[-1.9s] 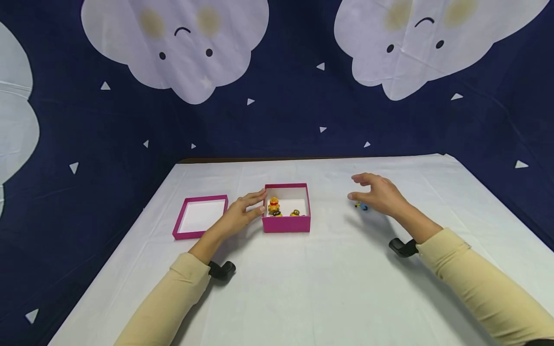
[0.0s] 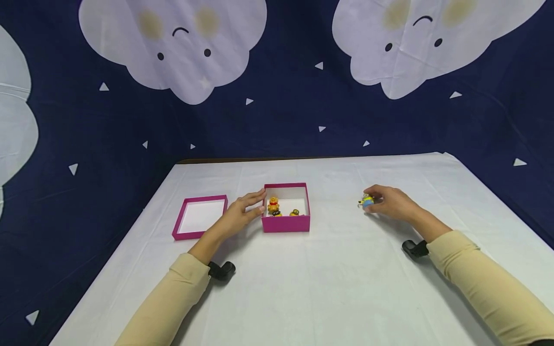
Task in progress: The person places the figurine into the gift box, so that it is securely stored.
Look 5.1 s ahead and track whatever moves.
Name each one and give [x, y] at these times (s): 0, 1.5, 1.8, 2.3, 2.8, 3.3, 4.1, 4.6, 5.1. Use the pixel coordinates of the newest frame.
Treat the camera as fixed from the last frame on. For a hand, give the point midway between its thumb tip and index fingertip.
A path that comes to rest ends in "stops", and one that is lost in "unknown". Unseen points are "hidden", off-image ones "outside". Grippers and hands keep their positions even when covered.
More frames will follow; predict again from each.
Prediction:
yellow and blue minion figurine: [367, 201] [333, 190] [323, 189] [303, 191] [296, 194] [294, 199] stops
right hand: [366, 201] [333, 189] [322, 189] [303, 190] [296, 194] [293, 197] [292, 199] stops

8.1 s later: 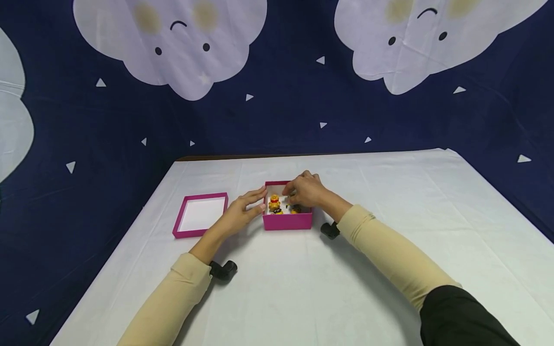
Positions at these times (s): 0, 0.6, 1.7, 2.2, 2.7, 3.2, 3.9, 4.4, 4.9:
left hand: [267, 199] [267, 199] [246, 191] [216, 201] [187, 208] [175, 217] [176, 220] stops
right hand: [286, 199] [290, 195] [280, 197] [256, 206] [229, 218] stops

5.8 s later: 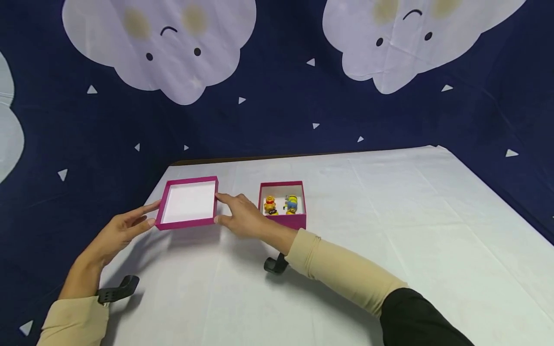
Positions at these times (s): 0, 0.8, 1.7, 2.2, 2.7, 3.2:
pink gift box lid: [188, 203] [222, 186] [254, 174] [262, 170] [269, 176] [274, 181]
left hand: [157, 212] [194, 196] [228, 186] [237, 181] [243, 184] [251, 187]
right hand: [215, 207] [250, 192] [282, 182] [290, 175] [299, 178] [301, 186]

